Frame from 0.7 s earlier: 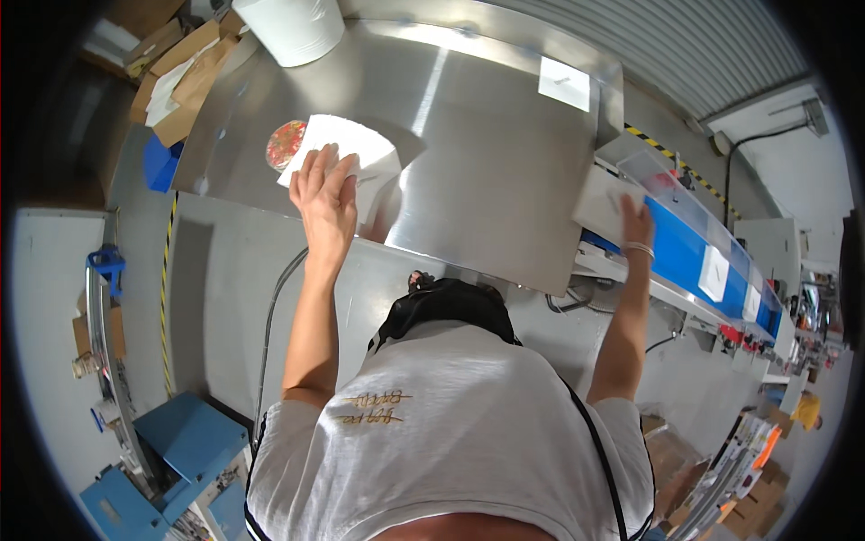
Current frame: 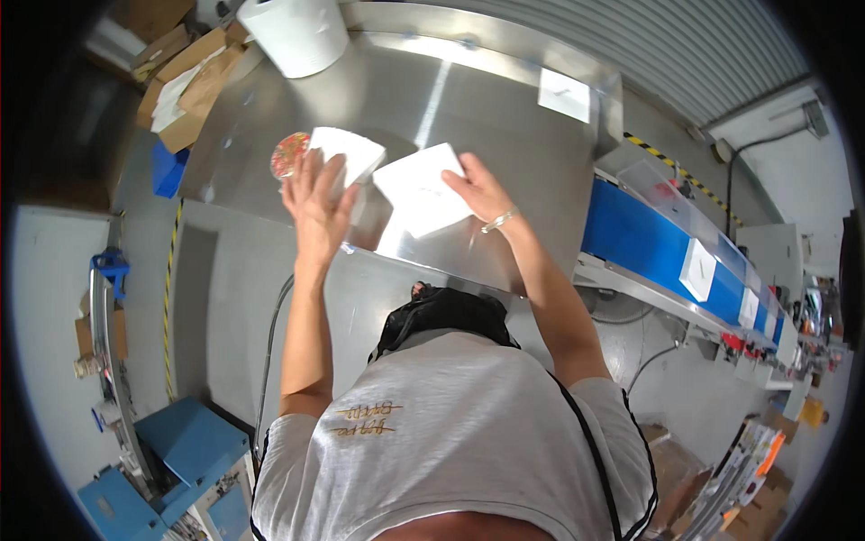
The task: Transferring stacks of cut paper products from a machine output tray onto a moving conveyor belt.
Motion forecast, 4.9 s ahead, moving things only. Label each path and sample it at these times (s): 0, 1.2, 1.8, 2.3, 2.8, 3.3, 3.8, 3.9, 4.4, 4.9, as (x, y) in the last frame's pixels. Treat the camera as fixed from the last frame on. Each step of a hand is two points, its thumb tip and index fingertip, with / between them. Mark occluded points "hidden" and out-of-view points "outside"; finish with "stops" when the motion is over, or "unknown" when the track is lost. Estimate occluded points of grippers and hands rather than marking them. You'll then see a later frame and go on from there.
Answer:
stack of white paper sheets: (343, 157) (338, 162) (522, 220) (515, 217) (507, 207) (508, 207) (498, 201) (497, 202) (486, 199) (600, 239)
white square paper packet: (424, 189) (714, 266) (714, 266) (714, 266) hidden hidden hidden hidden hidden hidden
white square paper packet: hidden (497, 169) (677, 250) (785, 312) (785, 312) (785, 312) (785, 312) (785, 312) hidden hidden
white square paper packet: hidden hidden hidden hidden (655, 238) (744, 291) stops
white square paper packet: hidden hidden hidden hidden hidden hidden hidden hidden (578, 227) (714, 276)
left hand: (353, 189)/(341, 160) (329, 185)/(307, 152) (502, 242)/(506, 216) (503, 252)/(518, 232) (491, 233)/(497, 209) (487, 238)/(504, 220) (484, 237)/(499, 216) (483, 236)/(498, 215) (462, 216)/(473, 203) (570, 252)/(590, 250)
right hand: (444, 177)/(448, 171) (457, 176)/(464, 174) (670, 245)/(696, 242) (538, 248)/(541, 213) (654, 236)/(666, 231) (536, 236)/(539, 198) (514, 226)/(519, 184) (513, 227)/(519, 188) (598, 217)/(597, 217) (702, 258)/(718, 257)

